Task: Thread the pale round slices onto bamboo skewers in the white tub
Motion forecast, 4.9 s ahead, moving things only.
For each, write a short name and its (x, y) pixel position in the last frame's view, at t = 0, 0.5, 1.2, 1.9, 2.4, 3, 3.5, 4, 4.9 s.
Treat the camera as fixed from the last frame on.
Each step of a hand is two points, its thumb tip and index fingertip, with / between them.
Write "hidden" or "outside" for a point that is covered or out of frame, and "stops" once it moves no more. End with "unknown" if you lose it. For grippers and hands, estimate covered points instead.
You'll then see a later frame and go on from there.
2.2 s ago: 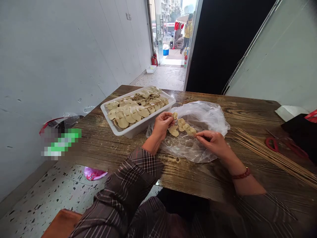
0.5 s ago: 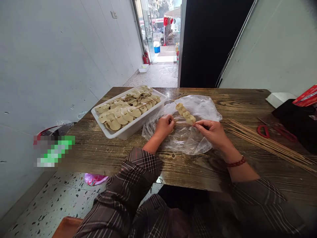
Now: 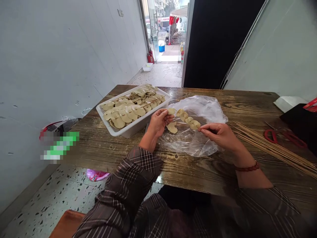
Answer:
bamboo skewer with pale slices: (192, 122) (190, 124) (190, 126) (189, 125) (188, 125) (189, 126) (189, 126) (188, 125) (182, 122)
left hand: (170, 110)/(167, 111) (171, 112)/(166, 112) (173, 117)/(173, 116) (172, 115)/(170, 113) (174, 116)/(171, 114) (173, 115)/(170, 113) (174, 116)/(172, 115) (174, 116)/(172, 115) (172, 110)/(174, 111)
right hand: (201, 130)/(198, 132) (201, 133)/(198, 134) (200, 133)/(196, 135) (201, 133)/(198, 136) (200, 133)/(198, 136) (201, 134)/(198, 136) (200, 134)/(198, 135) (200, 133)/(197, 134) (193, 134)/(190, 133)

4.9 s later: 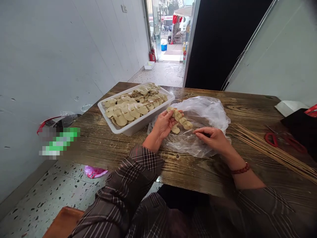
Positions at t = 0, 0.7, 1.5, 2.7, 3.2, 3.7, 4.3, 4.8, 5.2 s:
bamboo skewer with pale slices: (185, 122) (185, 122) (185, 122) (198, 116) (198, 116) (196, 121) (199, 126) (198, 127) (196, 126)
pale oval slice: (175, 130) (175, 130) (175, 130) (175, 128) (174, 128) (177, 115) (175, 112) stops
left hand: (175, 109)/(177, 110) (176, 110)/(178, 111) (180, 113)/(182, 114) (174, 123)/(175, 123) (171, 124)/(171, 125) (177, 115)/(173, 114) (174, 113)/(171, 112) stops
right hand: (196, 134)/(192, 134) (196, 133)/(192, 134) (195, 132)/(191, 134) (205, 126)/(202, 127) (205, 127)/(202, 127) (206, 131)/(203, 133) (211, 135)/(208, 136) (210, 136)/(207, 137) (209, 135)/(206, 137)

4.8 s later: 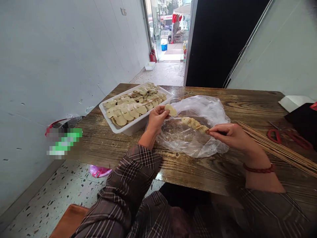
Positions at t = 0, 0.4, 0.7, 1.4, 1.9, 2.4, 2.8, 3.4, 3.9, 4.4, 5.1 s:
bamboo skewer with pale slices: (197, 125) (195, 125) (193, 125) (193, 124) (192, 124) (194, 123) (194, 124) (194, 124) (194, 124) (191, 122) (190, 122)
left hand: (172, 110)/(169, 109) (173, 111)/(170, 110) (175, 112)/(171, 111) (173, 112)/(170, 112) (177, 114)/(174, 114) (176, 114)/(171, 110) (174, 113)/(170, 111) (174, 114)/(170, 112) stops
right hand: (209, 134)/(206, 135) (208, 133)/(205, 135) (206, 133)/(203, 135) (206, 133)/(204, 135) (204, 133)/(203, 136) (206, 133)/(203, 135) (206, 134)/(205, 136) (207, 134)/(205, 135) (206, 134)/(204, 135) (204, 132)/(202, 134) (203, 132)/(200, 133)

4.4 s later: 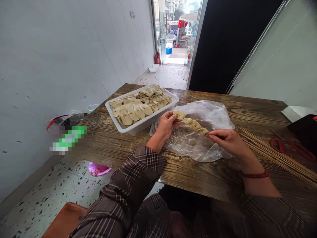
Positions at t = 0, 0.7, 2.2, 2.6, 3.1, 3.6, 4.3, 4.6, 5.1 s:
bamboo skewer with pale slices: (196, 126) (194, 125) (191, 122) (190, 119) (185, 123) (187, 122) (186, 123) (186, 124) (189, 114)
left hand: (180, 115)/(177, 115) (181, 115)/(176, 116) (174, 110)/(176, 113) (181, 111)/(184, 112) (178, 111)/(178, 111) (173, 109)/(180, 111) (177, 112)/(178, 113) (179, 112)/(178, 112) (185, 117)/(183, 118)
right hand: (209, 136)/(206, 138) (207, 136)/(204, 137) (204, 135)/(200, 136) (201, 134)/(197, 134) (196, 136)/(193, 137) (195, 134)/(193, 135) (194, 136)/(191, 136) (194, 139)/(191, 138) (192, 130)/(191, 132)

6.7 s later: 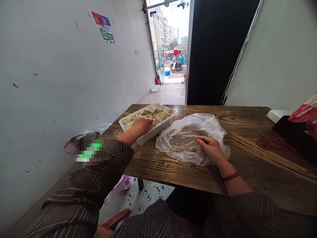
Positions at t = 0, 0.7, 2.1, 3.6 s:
left hand: (152, 126)/(151, 126) (171, 111)/(173, 110) (168, 108)/(170, 107) (163, 151)/(164, 148)
right hand: (197, 139)/(195, 139) (197, 136)/(194, 137) (198, 137)/(194, 137) (239, 162)/(233, 159)

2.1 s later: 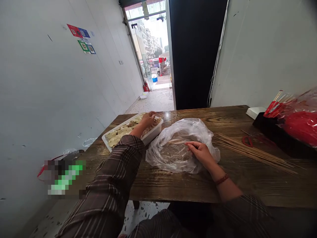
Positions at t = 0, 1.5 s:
left hand: (155, 117)/(158, 116) (153, 166)/(155, 161)
right hand: (187, 144)/(184, 145) (229, 166)/(224, 162)

